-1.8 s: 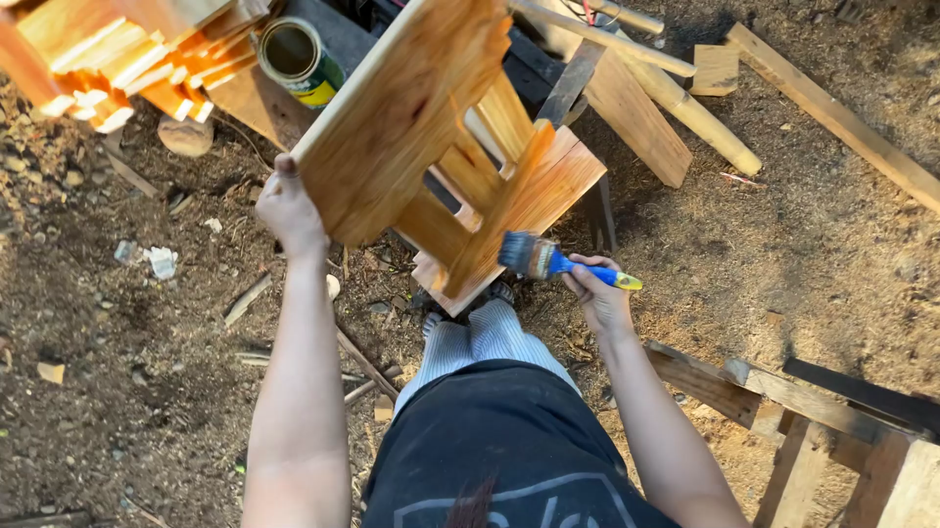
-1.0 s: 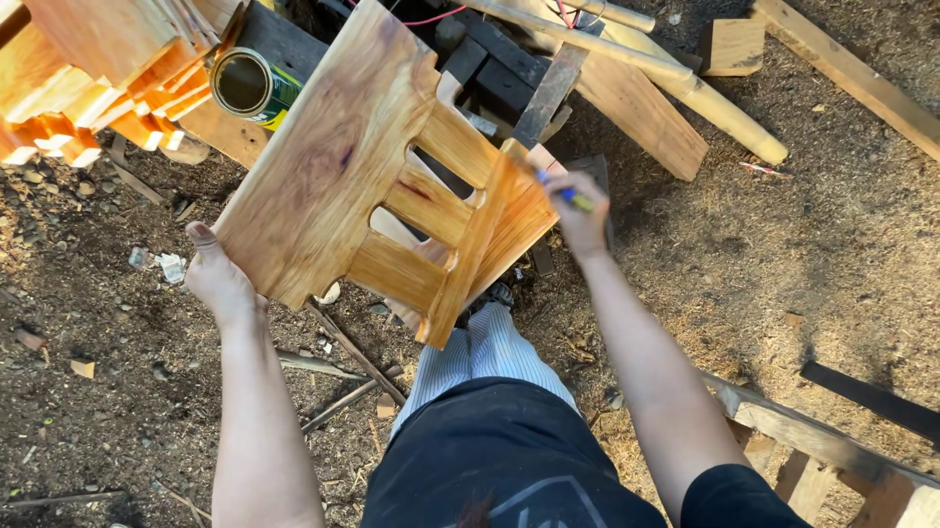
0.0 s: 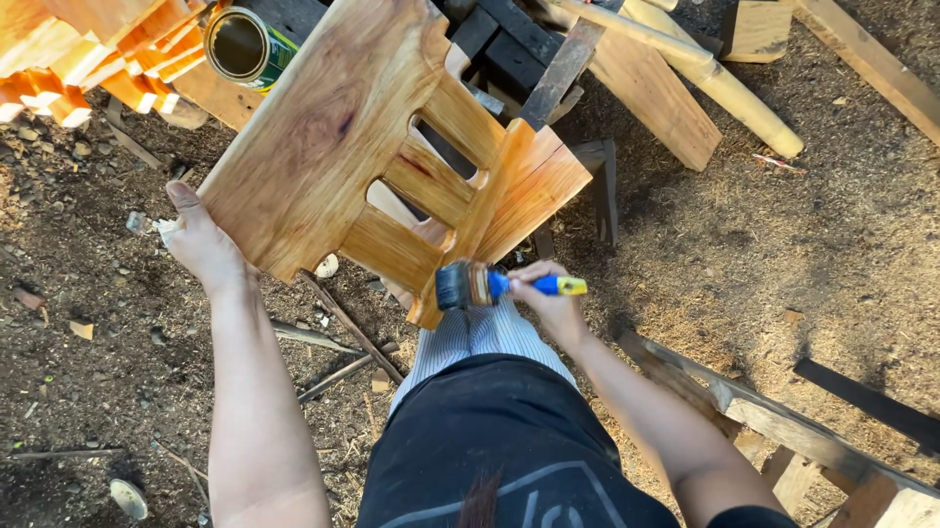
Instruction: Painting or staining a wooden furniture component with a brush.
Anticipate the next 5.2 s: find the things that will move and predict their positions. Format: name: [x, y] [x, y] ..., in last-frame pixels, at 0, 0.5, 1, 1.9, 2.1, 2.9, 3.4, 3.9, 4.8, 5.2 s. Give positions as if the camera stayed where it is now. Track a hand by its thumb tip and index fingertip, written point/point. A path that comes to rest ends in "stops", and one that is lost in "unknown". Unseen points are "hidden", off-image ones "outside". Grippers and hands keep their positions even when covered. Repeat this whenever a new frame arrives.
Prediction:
blue-handled paintbrush: [502, 285] [547, 194] [494, 295] [460, 296] [478, 269] [469, 295] [489, 237] [550, 215] [529, 256] [567, 183]
varnished slatted wooden panel: [370, 154] [372, 157] [364, 150] [370, 149] [385, 142] [436, 110] [443, 108] [442, 107] [447, 106] [448, 101]
left hand: [170, 186]/[217, 213] [170, 193]/[220, 213] [159, 194]/[213, 204] [192, 83]/[238, 151] [231, 35]/[264, 81] outside outside outside outside outside
right hand: [513, 285]/[522, 281] [557, 190]/[566, 194] [499, 295]/[508, 300] [465, 314]/[468, 314] [485, 287]/[493, 291] [470, 320]/[487, 332] [501, 257]/[504, 252] [564, 221]/[585, 229] [539, 265]/[554, 266] [566, 184]/[581, 195]

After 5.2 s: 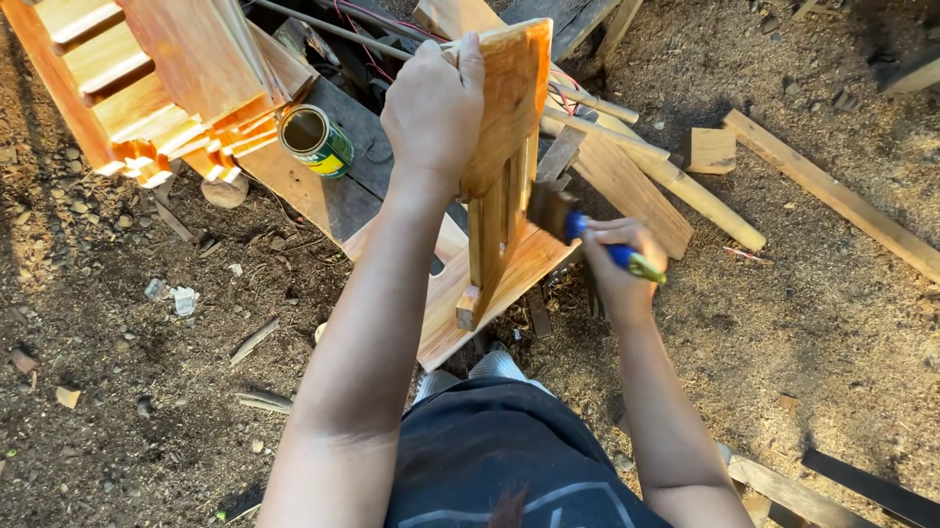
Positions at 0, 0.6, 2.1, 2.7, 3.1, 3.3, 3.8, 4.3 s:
blue-handled paintbrush: [587, 230] [560, 213] [575, 202] [580, 223] [557, 222] [567, 232] [609, 235] [649, 129]
varnished slatted wooden panel: [499, 158] [506, 152] [500, 159] [499, 161] [496, 167] [497, 172] [493, 186] [473, 215]
left hand: [472, 38]/[447, 66] [474, 42]/[449, 73] [438, 77]/[424, 109] [438, 79]/[421, 113] [444, 87]/[426, 114] [437, 86]/[421, 117] [417, 134]/[413, 149] [370, 237]/[375, 238]
right hand: [587, 231]/[600, 239] [565, 217]/[573, 222] [577, 202]/[584, 207] [588, 227]/[595, 231] [561, 224]/[572, 227] [581, 237]/[593, 238] [640, 227]/[659, 216] [692, 127]/[684, 135]

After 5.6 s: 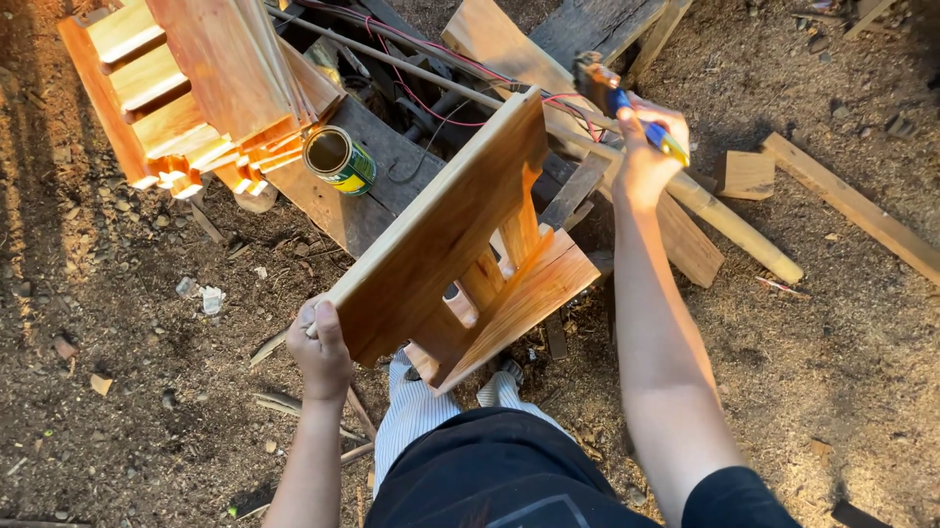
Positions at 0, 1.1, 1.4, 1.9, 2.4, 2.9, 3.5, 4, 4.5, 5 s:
blue-handled paintbrush: [626, 110] [489, 242] [573, 156] [603, 167] [605, 205] [587, 202] [543, 231] [380, 206] [333, 222] [344, 208]
varnished slatted wooden panel: [452, 246] [439, 254] [436, 256] [438, 255] [453, 255] [457, 253] [379, 261] [210, 224] [140, 217] [147, 111]
left hand: [323, 305]/[340, 311] [306, 325]/[325, 339] [309, 334]/[323, 350] [295, 334]/[327, 346] [310, 312]/[341, 303] [319, 319]/[345, 307] [197, 325]/[236, 317] outside/[62, 290] outside outside
right hand: [624, 113]/[640, 115] [496, 239]/[505, 239] [578, 153]/[596, 155] [615, 153]/[618, 153] [586, 152]/[587, 165] [583, 147]/[581, 152] [547, 174]/[542, 187] [382, 144]/[387, 162] [332, 169]/[333, 181] [347, 167]/[339, 182]

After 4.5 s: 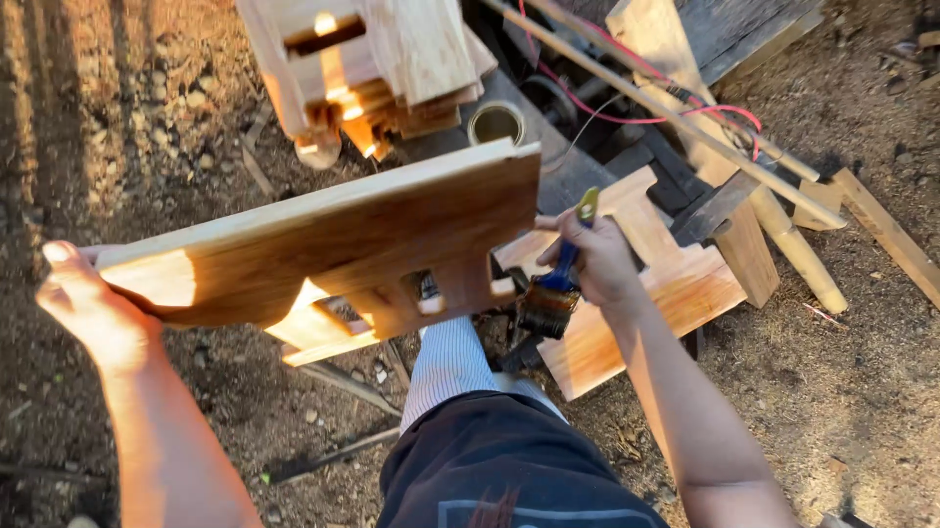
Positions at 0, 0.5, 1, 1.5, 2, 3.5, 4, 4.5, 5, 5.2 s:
blue-handled paintbrush: [562, 268] [535, 241] [516, 218] [569, 150] [553, 135] [574, 165] [584, 188] [557, 205] [549, 219] [585, 255]
varnished slatted wooden panel: [345, 249] [352, 115] [378, 29] [320, 72] [331, 64] [371, 11] [365, 6] [362, 5] [383, 48] [383, 48]
left hand: [58, 263]/[115, 278] outside outside outside outside [391, 88]/[398, 76] [408, 104]/[416, 91] [407, 114]/[418, 100] [391, 180]/[397, 178] [430, 229]/[427, 224]
right hand: [573, 210]/[562, 221] [546, 196]/[522, 208] [528, 175]/[513, 185] [596, 150]/[582, 149] [563, 140]/[553, 136] [594, 158]/[590, 165] [605, 184]/[608, 188] [581, 206]/[578, 210] [572, 218]/[564, 219] [612, 253]/[604, 249]

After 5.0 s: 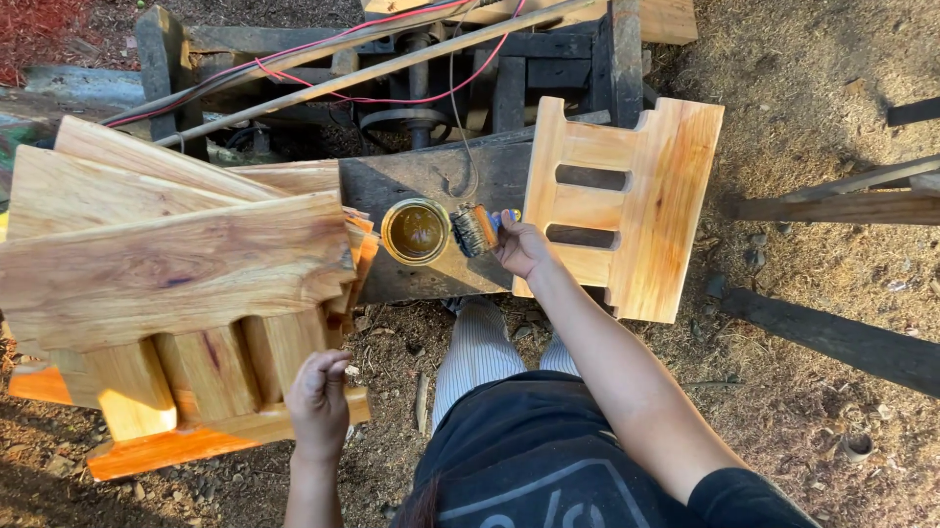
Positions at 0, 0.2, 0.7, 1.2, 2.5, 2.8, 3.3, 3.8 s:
blue-handled paintbrush: [489, 226] [541, 233] [675, 234] [649, 224] [598, 266] [627, 174] [647, 123] [646, 143]
pale slatted wooden panel: [623, 208] [623, 208] [623, 208] [623, 208] [568, 219] [565, 227] [575, 225] [571, 249]
left hand: [344, 361]/[347, 356] [406, 365]/[400, 363] [518, 376]/[526, 385] [526, 409]/[534, 415] [534, 353]/[568, 327] [556, 343]/[571, 333] [578, 339]/[582, 333] [566, 365]/[571, 356]
right hand: [507, 210]/[501, 214] [562, 213]/[553, 214] [695, 218]/[694, 218] [652, 221]/[659, 209] [599, 265]/[602, 260] [628, 170]/[632, 162] [652, 116]/[658, 99] [650, 135]/[656, 123]

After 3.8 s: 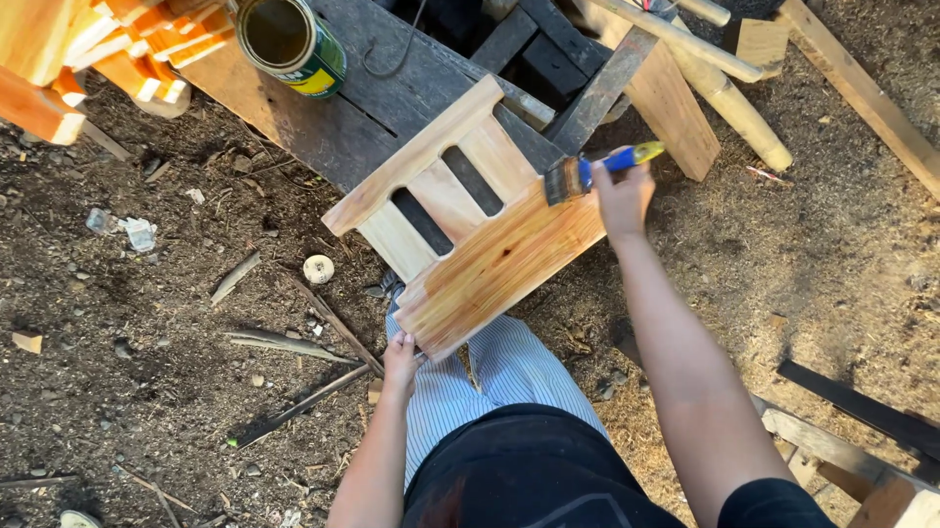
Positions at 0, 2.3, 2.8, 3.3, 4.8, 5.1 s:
blue-handled paintbrush: [596, 170] [628, 163] [618, 234] [592, 223] [398, 307] [377, 303]
pale slatted wooden panel: [473, 223] [465, 191] stops
right hand: [604, 164]/[615, 156] [625, 164]/[634, 161] [619, 230]/[630, 224] [588, 227]/[593, 229] [398, 330]/[393, 329] [381, 310]/[370, 310]

